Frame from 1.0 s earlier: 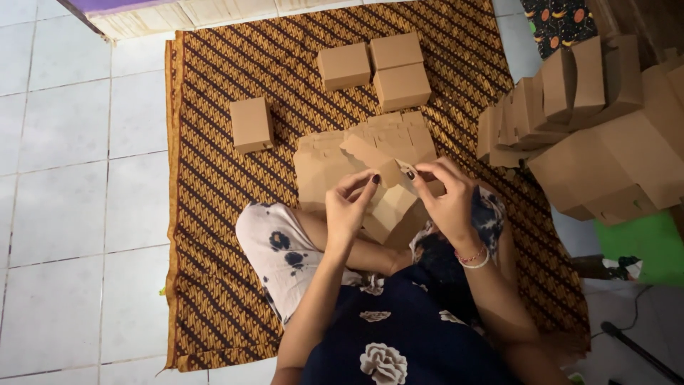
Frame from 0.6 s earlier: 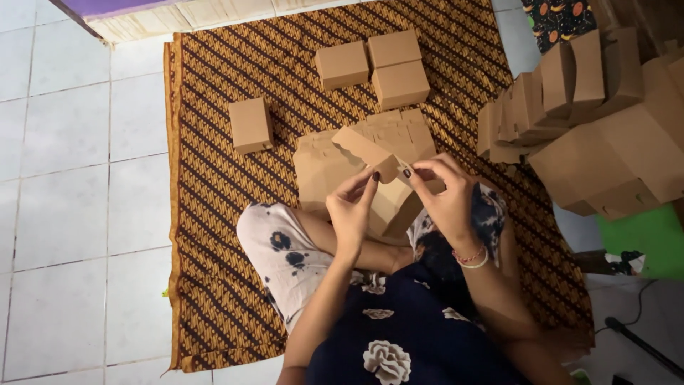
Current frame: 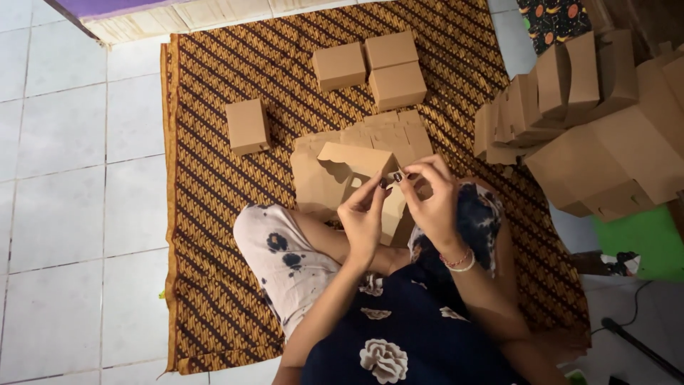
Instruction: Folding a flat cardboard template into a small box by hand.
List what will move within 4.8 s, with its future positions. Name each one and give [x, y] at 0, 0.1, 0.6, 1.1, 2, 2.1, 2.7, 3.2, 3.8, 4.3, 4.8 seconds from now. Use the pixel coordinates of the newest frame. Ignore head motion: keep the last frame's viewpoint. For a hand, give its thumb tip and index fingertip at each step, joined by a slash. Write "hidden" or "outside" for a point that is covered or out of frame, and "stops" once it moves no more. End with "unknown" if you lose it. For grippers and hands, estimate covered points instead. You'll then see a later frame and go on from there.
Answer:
brown cardboard box with scalloped lid: [376, 190] [377, 190] [374, 185] [364, 190] [352, 182] [350, 182] [355, 184] [389, 205] [383, 181] [385, 181] [375, 188]
left hand: [383, 187]/[379, 173] [384, 187]/[378, 172] [381, 189]/[375, 173] [376, 187]/[369, 175] [387, 194]/[378, 171] [390, 197]/[380, 172] [388, 203]/[384, 170] [354, 200]/[364, 175] [297, 207]/[303, 168] [301, 213]/[335, 169] [284, 201]/[325, 168]
right hand: [401, 174]/[404, 172] [398, 175]/[403, 174] [395, 176]/[400, 176] [391, 183]/[390, 179] [393, 175]/[395, 173] [396, 174]/[396, 172] [387, 173]/[392, 168] [423, 154]/[426, 155] [454, 135]/[464, 107] [454, 141]/[460, 93] [443, 168]/[437, 133]

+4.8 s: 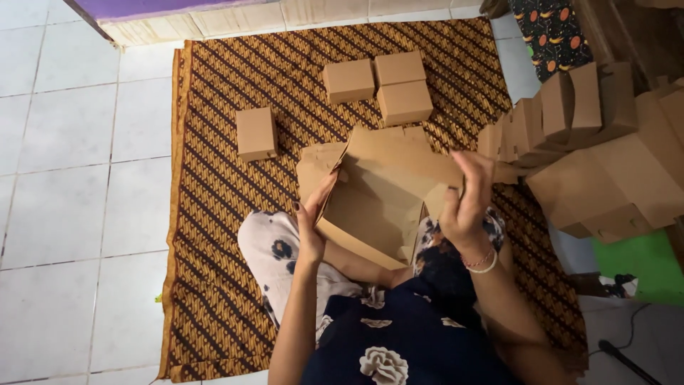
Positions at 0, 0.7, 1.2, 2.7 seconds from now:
brown cardboard box with scalloped lid: [385, 196] [354, 211] [340, 204] [334, 205]
left hand: [295, 203]/[336, 174] [277, 193]/[305, 180] [288, 212]/[296, 184] [298, 196]/[316, 195]
right hand: [452, 180]/[449, 146] [389, 220]/[374, 212] [383, 211]/[363, 205] [377, 219]/[352, 211]

